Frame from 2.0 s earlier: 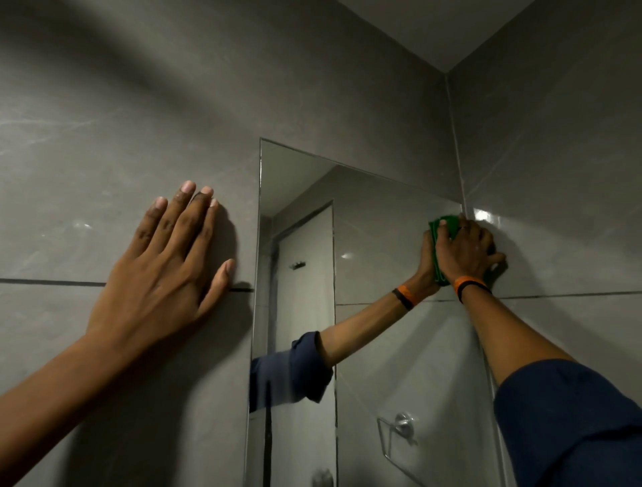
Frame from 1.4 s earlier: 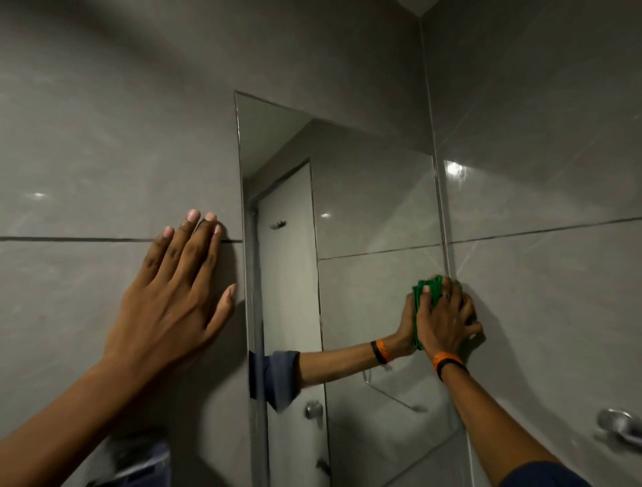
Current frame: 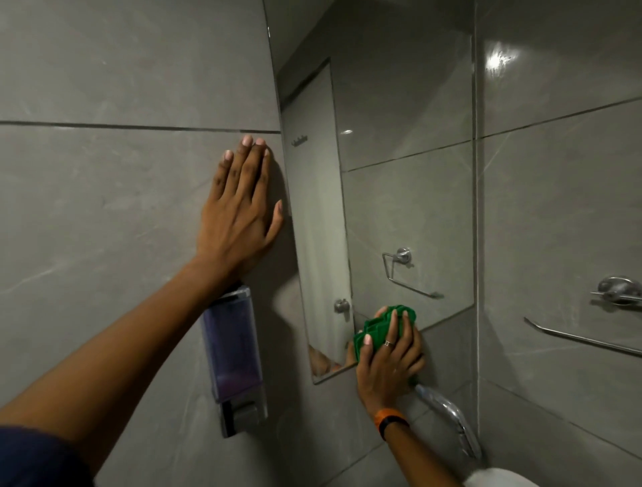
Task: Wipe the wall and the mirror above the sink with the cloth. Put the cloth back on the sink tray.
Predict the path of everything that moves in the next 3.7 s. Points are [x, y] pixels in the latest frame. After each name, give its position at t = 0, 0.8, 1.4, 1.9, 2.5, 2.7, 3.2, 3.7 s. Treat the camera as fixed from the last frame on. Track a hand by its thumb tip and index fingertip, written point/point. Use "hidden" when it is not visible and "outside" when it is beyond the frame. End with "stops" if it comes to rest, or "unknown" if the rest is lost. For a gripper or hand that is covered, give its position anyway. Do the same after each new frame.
green cloth: [384, 336] [327, 304] [316, 97] outside outside [103, 106] outside outside
left hand: [282, 199]/[260, 145] [266, 203]/[259, 148] [252, 143]/[228, 93] [229, 74]/[197, 18] outside outside outside outside
right hand: [371, 334]/[395, 318] [306, 292]/[327, 266] [284, 74]/[305, 46] outside outside [28, 103]/[19, 42] outside outside

